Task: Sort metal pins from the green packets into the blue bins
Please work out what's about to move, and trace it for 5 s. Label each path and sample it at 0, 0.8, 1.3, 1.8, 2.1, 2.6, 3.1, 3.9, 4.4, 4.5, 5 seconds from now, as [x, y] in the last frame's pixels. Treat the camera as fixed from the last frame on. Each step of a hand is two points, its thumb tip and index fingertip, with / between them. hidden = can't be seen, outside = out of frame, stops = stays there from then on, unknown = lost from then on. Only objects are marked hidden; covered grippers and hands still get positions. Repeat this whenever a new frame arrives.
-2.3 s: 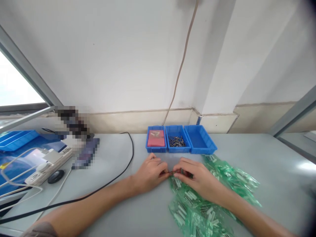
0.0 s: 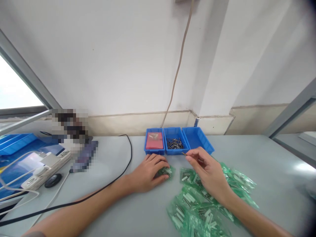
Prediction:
metal pin: [184, 154] [190, 151] [190, 151] [190, 150] [190, 151] [189, 152] stops
left hand: [169, 177]/[171, 169] [169, 177]/[170, 169] [169, 177]/[171, 169] [169, 177]/[171, 170] [168, 177]/[171, 170] [169, 178]/[171, 169] [170, 184]/[170, 169] [167, 180]/[171, 168] stops

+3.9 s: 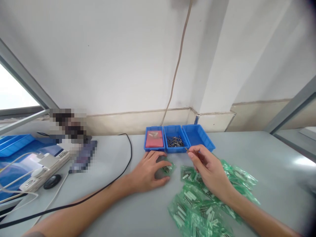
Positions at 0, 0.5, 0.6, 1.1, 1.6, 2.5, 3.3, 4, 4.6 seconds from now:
left hand: [168, 178]/[171, 166] [167, 178]/[172, 165] [167, 178]/[172, 165] [167, 178]/[172, 165] [168, 177]/[172, 166] [167, 171]/[171, 168] [163, 167]/[166, 166] [164, 167]/[165, 166] [162, 165]/[165, 165]

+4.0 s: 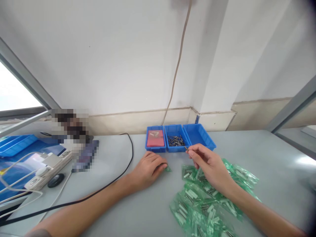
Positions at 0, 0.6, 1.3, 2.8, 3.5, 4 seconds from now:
left hand: [166, 166]/[167, 165] [163, 164]/[166, 164] [165, 166]/[167, 165] [166, 171]/[170, 171] [170, 172]/[171, 159] [171, 176]/[170, 161]

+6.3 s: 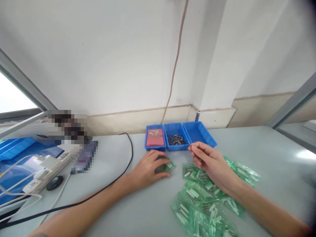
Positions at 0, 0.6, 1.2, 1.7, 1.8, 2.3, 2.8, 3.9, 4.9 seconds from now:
metal pin: [189, 143] [189, 143] [188, 143] [188, 144] [188, 144] [186, 149] [184, 153] [185, 150] [186, 149]
right hand: [192, 145]/[190, 150] [193, 145]/[190, 151] [192, 146]/[190, 152] [191, 146]/[189, 152] [191, 146]/[189, 152] [188, 151]/[190, 154] [186, 153]/[185, 157] [188, 150]/[186, 156] [189, 149]/[187, 155]

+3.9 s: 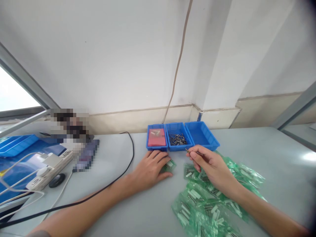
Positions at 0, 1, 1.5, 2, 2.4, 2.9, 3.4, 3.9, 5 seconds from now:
metal pin: [187, 151] [188, 150] [188, 153] [192, 147] [193, 147] [193, 145] [188, 150] [189, 152] [189, 148]
right hand: [191, 151]/[188, 156] [191, 150]/[189, 156] [190, 154]/[191, 156] [194, 148]/[192, 155] [195, 149]/[194, 155] [194, 147]/[192, 153] [193, 153]/[191, 155] [191, 152]/[189, 160] [191, 150]/[192, 154]

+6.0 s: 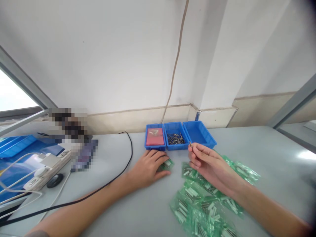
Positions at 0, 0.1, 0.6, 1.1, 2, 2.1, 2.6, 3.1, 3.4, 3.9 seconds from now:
small green packet of pins: [167, 164] [167, 164] [167, 164] [168, 166] [170, 166] [172, 165] [173, 163] [174, 160] [174, 162] [176, 163]
metal pin: [191, 145] [190, 144] [184, 152] [186, 143] hidden hidden hidden hidden hidden hidden
left hand: [170, 174]/[170, 159] [170, 174]/[170, 159] [170, 175]/[170, 159] [171, 176]/[170, 162] [166, 164]/[168, 164] [167, 166]/[168, 165] [164, 165]/[169, 161] [164, 165]/[167, 164] [165, 165]/[166, 165] [167, 169]/[167, 170]
right hand: [193, 147]/[191, 151] [192, 147]/[190, 150] [187, 153]/[187, 155] [194, 144]/[190, 142] [180, 173]/[172, 172] [181, 169]/[176, 170] [183, 162]/[179, 164] [186, 158]/[182, 160] [185, 159]/[180, 160] [183, 157]/[186, 160]

